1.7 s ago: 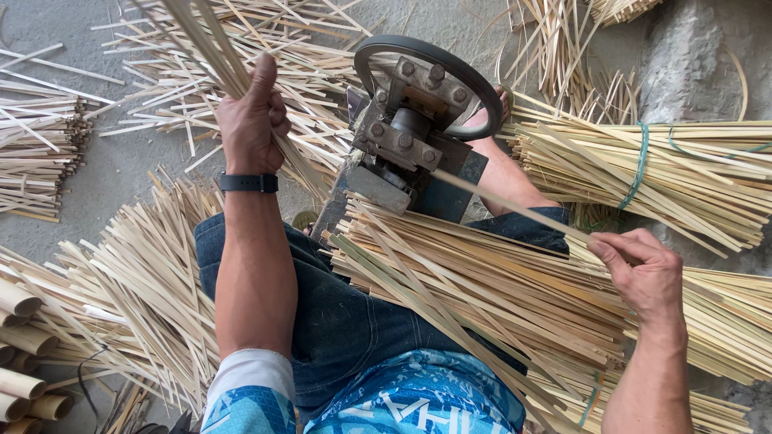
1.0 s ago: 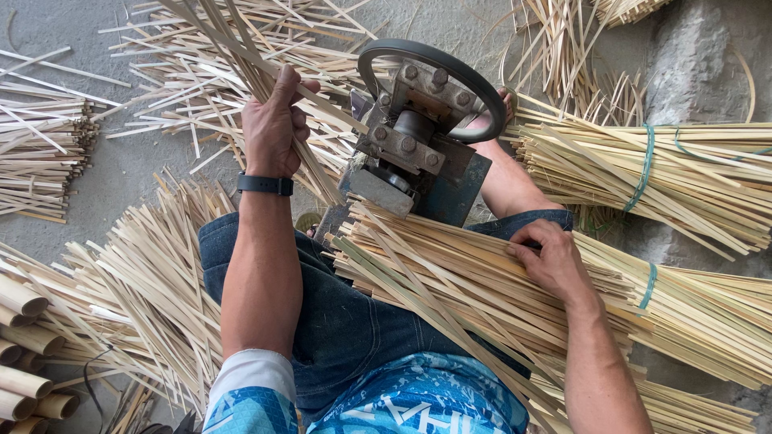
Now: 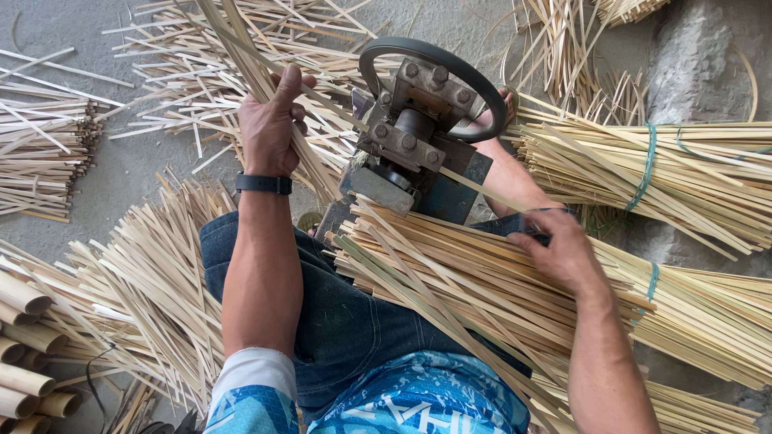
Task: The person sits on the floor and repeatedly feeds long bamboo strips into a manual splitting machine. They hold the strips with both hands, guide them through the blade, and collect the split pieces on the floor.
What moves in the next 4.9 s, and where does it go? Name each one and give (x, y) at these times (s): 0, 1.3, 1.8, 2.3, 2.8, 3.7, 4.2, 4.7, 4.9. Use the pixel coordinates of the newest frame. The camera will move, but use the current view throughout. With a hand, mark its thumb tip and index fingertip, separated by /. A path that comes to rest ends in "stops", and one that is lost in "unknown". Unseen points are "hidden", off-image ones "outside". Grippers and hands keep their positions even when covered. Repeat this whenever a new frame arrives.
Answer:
bunch of split bamboo strips: (265, 90) (221, 76) (175, 71) (87, 137) (501, 109) (613, 222) (570, 206) (136, 229) (176, 279)
left hand: (292, 72)/(300, 82) (261, 65)/(254, 69) (175, 53)/(193, 61) (149, 155)/(139, 144) (449, 234)/(448, 208) (373, 122)/(377, 124) (401, 286)/(378, 216) (196, 292)/(195, 302) (221, 313)/(204, 326)
right hand: (513, 243)/(520, 221) (519, 226)/(530, 208) (511, 257)/(519, 237) (495, 235)/(503, 217) (492, 270)/(493, 204) (567, 227)/(553, 248) (547, 199)/(521, 219) (519, 223)/(533, 197) (528, 235)/(533, 222)

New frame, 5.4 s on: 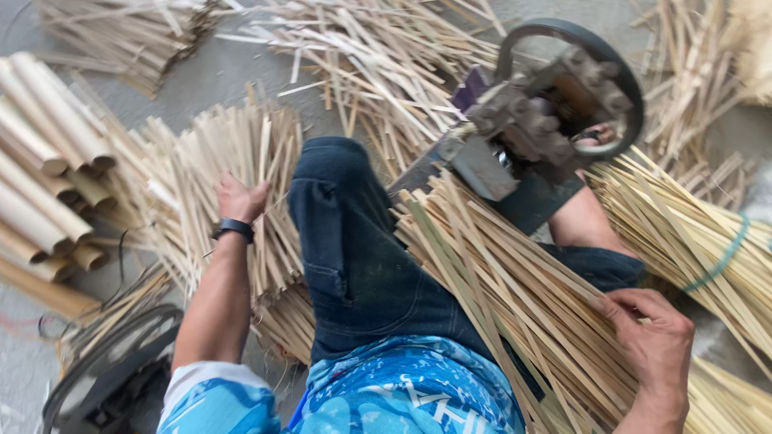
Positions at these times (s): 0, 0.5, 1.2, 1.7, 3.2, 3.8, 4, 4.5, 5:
bunch of split bamboo strips: hidden hidden hidden (403, 34) (409, 38) (375, 29) (393, 42) (402, 46) (388, 33)
thin bamboo strip: hidden (568, 225) (421, 32) hidden hidden hidden hidden hidden hidden
thin bamboo strip: hidden hidden hidden hidden hidden (573, 240) (547, 208) (438, 62) hidden
left hand: (272, 173)/(218, 160) (427, 56)/(397, 23) (424, 24)/(438, 16) (446, 36)/(443, 41) (433, 29)/(440, 50) (380, 9)/(406, 27) (425, 21)/(423, 47) (427, 29)/(439, 43) (405, 15)/(420, 29)
right hand: (599, 299)/(609, 296) (615, 274)/(619, 270) (599, 299)/(601, 293) (627, 272)/(632, 273) (544, 279)/(550, 273) (626, 299)/(631, 293) (591, 263)/(599, 253) (548, 275)/(553, 273) (548, 307)/(548, 301)

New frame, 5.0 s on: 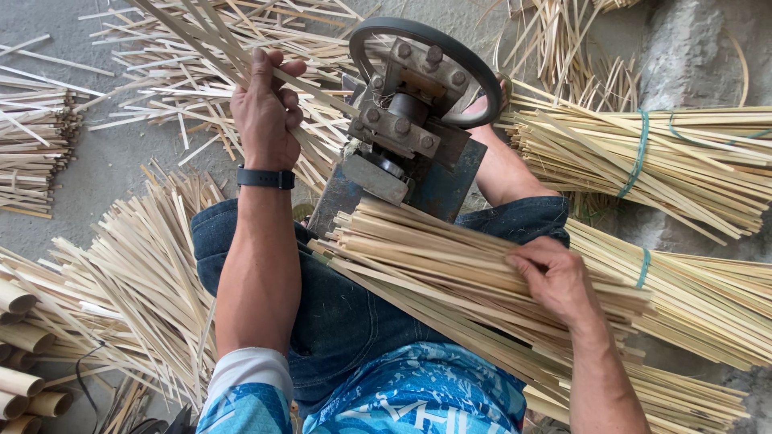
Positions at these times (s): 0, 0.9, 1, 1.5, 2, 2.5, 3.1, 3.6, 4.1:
bunch of split bamboo strips: (247, 75) (271, 81) (269, 78) (216, 75) (267, 76) (219, 71) (269, 77) (213, 66) (263, 81)
thin bamboo strip: hidden (450, 165) (434, 156) hidden hidden hidden hidden hidden hidden
thin bamboo strip: hidden hidden hidden (506, 193) (436, 159) hidden hidden hidden hidden
thin bamboo strip: hidden hidden hidden hidden hidden (517, 194) (347, 107) (276, 81) hidden
thin bamboo strip: hidden hidden hidden hidden hidden hidden hidden (503, 224) (488, 186)
left hand: (255, 53)/(278, 59) (298, 57)/(308, 75) (291, 59)/(306, 69) (219, 55)/(251, 57) (292, 59)/(302, 73) (224, 60)/(257, 64) (290, 57)/(309, 69) (222, 48)/(252, 58) (298, 63)/(301, 65)
right hand: (507, 263)/(505, 258) (515, 220)/(525, 197) (506, 214)/(516, 191) (580, 223)/(581, 221) (502, 217)/(510, 196) (580, 229)/(584, 221) (503, 226)/(509, 214) (586, 244)/(589, 239) (532, 218)/(539, 208)

